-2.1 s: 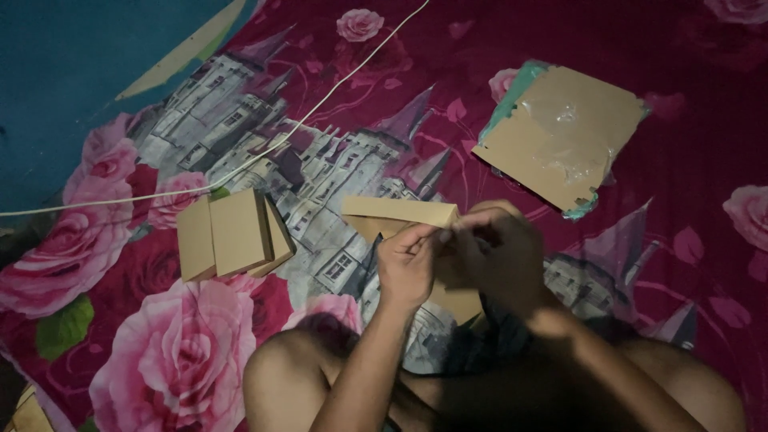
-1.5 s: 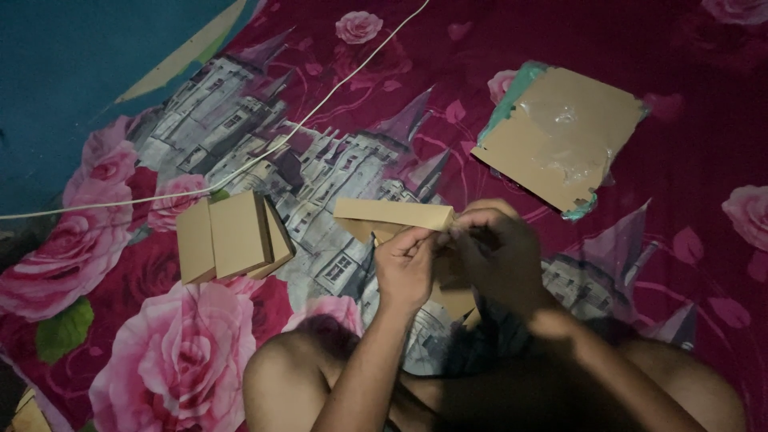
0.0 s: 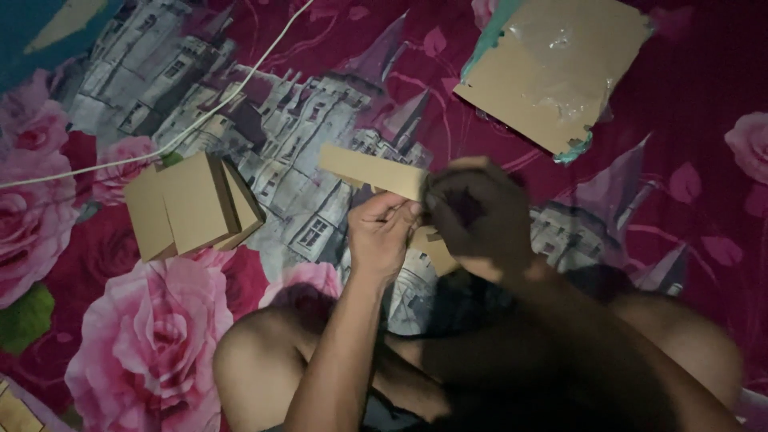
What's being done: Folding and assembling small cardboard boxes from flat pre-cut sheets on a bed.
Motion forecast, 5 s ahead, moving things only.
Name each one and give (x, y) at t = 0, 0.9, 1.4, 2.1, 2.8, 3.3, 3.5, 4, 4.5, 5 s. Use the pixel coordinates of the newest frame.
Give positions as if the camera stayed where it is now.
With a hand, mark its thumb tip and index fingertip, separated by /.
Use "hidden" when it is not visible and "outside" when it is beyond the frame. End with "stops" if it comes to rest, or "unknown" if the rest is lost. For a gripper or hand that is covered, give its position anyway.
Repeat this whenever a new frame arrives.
partly folded brown cardboard box blank: (382, 176) (384, 174) (381, 169) (373, 179) (404, 172) (419, 163) (414, 166) (406, 166) (411, 187) (418, 191)
left hand: (419, 204)/(418, 198) (424, 200)/(423, 194) (418, 200)/(419, 191) (398, 205)/(407, 213) (419, 200)/(427, 195) (435, 186)/(438, 178) (433, 188)/(435, 189) (425, 183)/(423, 185) (430, 197)/(428, 217) (417, 193)/(420, 215)
right hand: (433, 194)/(436, 195) (433, 195)/(437, 191) (435, 200)/(435, 194) (441, 204)/(430, 192) (453, 196)/(465, 192) (464, 190)/(468, 184) (462, 189)/(465, 185) (458, 197)/(450, 184) (447, 231)/(466, 187) (433, 212)/(432, 188)

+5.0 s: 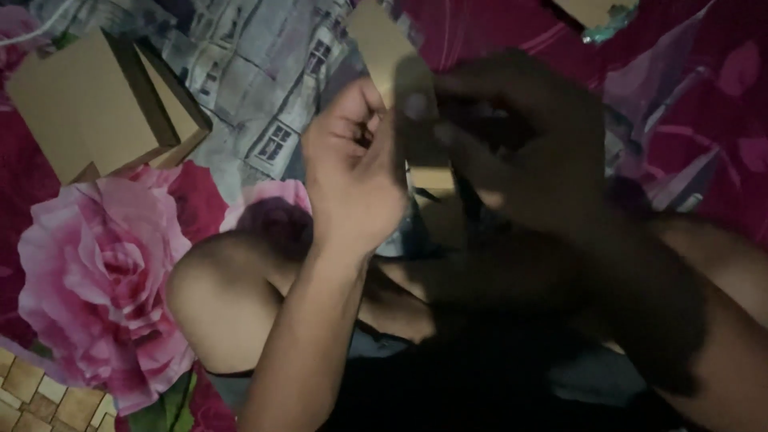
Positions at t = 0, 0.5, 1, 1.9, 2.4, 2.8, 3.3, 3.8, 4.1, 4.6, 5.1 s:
partly folded brown cardboard box blank: (408, 90) (417, 91) (407, 79) (388, 86) (354, 68) (388, 54) (425, 83) (405, 103) (448, 161) (440, 136) (428, 106)
left hand: (406, 93)/(410, 128) (428, 117)/(423, 124) (414, 105)/(420, 123) (383, 83)/(381, 101) outside/(236, 25) outside/(278, 8) (399, 80)/(334, 12) outside/(302, 3) (332, 64)/(342, 72) (394, 123)/(403, 56) (354, 68)/(362, 27)
right hand: (430, 124)/(429, 85) (414, 152)/(434, 51) (413, 155)/(431, 62) (394, 171)/(394, 79) (393, 171)/(398, 82) (413, 102)/(435, 51) (466, 69)/(472, 12) (519, 84)/(524, 7) (556, 45)/(545, 8) (456, 82)/(480, 65) (532, 132)/(511, 146)

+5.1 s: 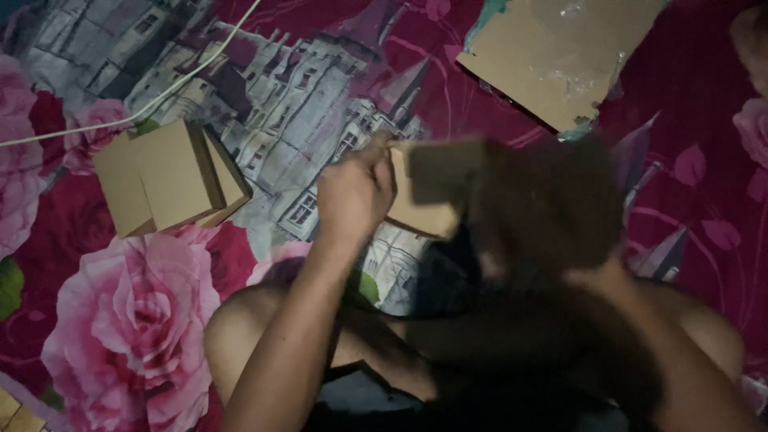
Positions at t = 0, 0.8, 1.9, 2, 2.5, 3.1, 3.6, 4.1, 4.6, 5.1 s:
partly folded brown cardboard box blank: (438, 186) (433, 110) (456, 121) (454, 128) (455, 126) (462, 120) (463, 123) (477, 127) (482, 130) (486, 120)
left hand: (380, 156)/(387, 128) (371, 158)/(372, 132) (401, 168)/(383, 151) (397, 165)/(385, 135) (423, 175)/(394, 132) (407, 168)/(400, 137) (406, 167)/(403, 133) (415, 152)/(416, 134) (421, 166)/(424, 116) (425, 173)/(435, 120)
right hand: (517, 208)/(502, 217) (434, 153)/(438, 147) (466, 117)/(479, 123) (446, 131)/(457, 127) (436, 138)/(445, 136) (450, 140)/(460, 127) (455, 136)/(459, 143) (434, 142)/(454, 131) (456, 148)/(463, 138) (454, 148)/(458, 152)

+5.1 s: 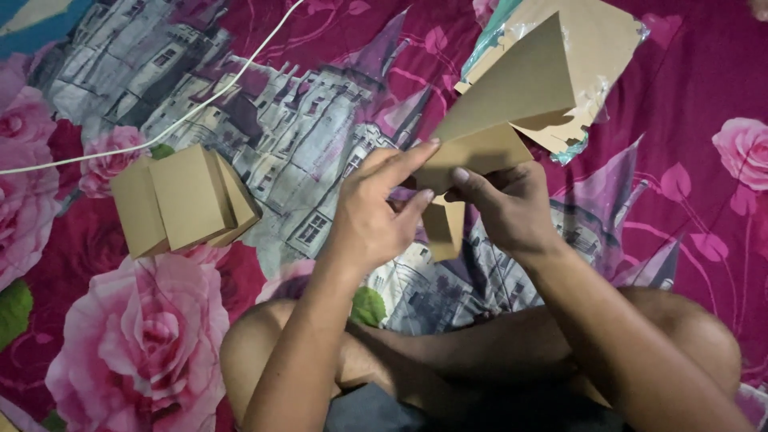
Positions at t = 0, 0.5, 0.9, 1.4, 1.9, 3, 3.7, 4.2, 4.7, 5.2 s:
partly folded brown cardboard box blank: (478, 144) (461, 142) (453, 146) (457, 144) (456, 147) (448, 136) (446, 138) (458, 149) (462, 152) (455, 136)
left hand: (423, 192)/(432, 144) (431, 199)/(421, 177) (410, 182)/(403, 183) (416, 185)/(403, 186) (418, 185)/(402, 189) (417, 182)/(398, 189) (418, 181)/(400, 189) (409, 183)/(416, 189) (412, 184)/(412, 167) (434, 202)/(409, 142)
right hand: (450, 169)/(453, 173) (445, 174)/(458, 174) (439, 179)/(452, 177) (426, 196)/(442, 162) (432, 186)/(432, 169) (446, 183)/(450, 145) (437, 183)/(448, 141) (441, 191)/(443, 165) (429, 194)/(431, 176) (430, 192)/(438, 190)

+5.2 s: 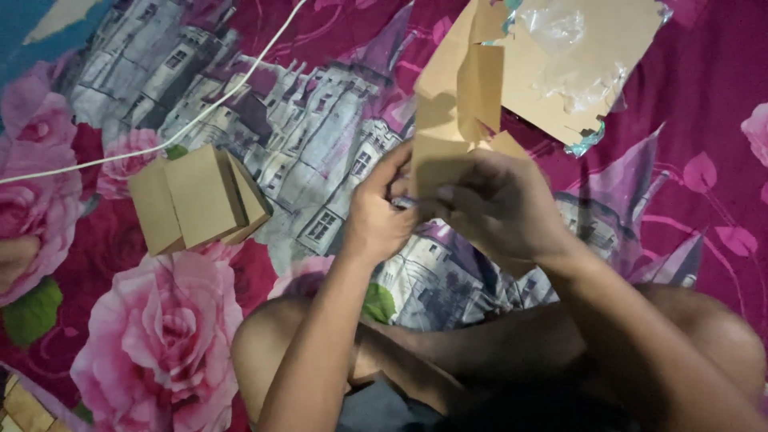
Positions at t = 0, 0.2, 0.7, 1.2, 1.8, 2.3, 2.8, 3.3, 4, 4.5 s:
partly folded brown cardboard box blank: (462, 132) (480, 134) (429, 130) (447, 163) (449, 231) (447, 253) (423, 221) (440, 233) (453, 154) (452, 161)
left hand: (442, 199)/(416, 138) (449, 212)/(423, 146) (392, 184)/(366, 187) (301, 181)/(224, 108) (424, 184)/(437, 176) (409, 205)/(421, 192) (401, 198)/(407, 180) (413, 195)/(419, 180) (423, 211)/(433, 207) (433, 210)/(420, 190)
right hand: (437, 189)/(445, 187) (431, 201)/(438, 198) (577, 115)/(593, 78) (533, 134)/(515, 111) (493, 192)/(466, 179) (493, 193)/(481, 191) (450, 181)/(444, 178) (475, 178)/(463, 180) (472, 154)/(471, 160) (461, 153)/(470, 164)

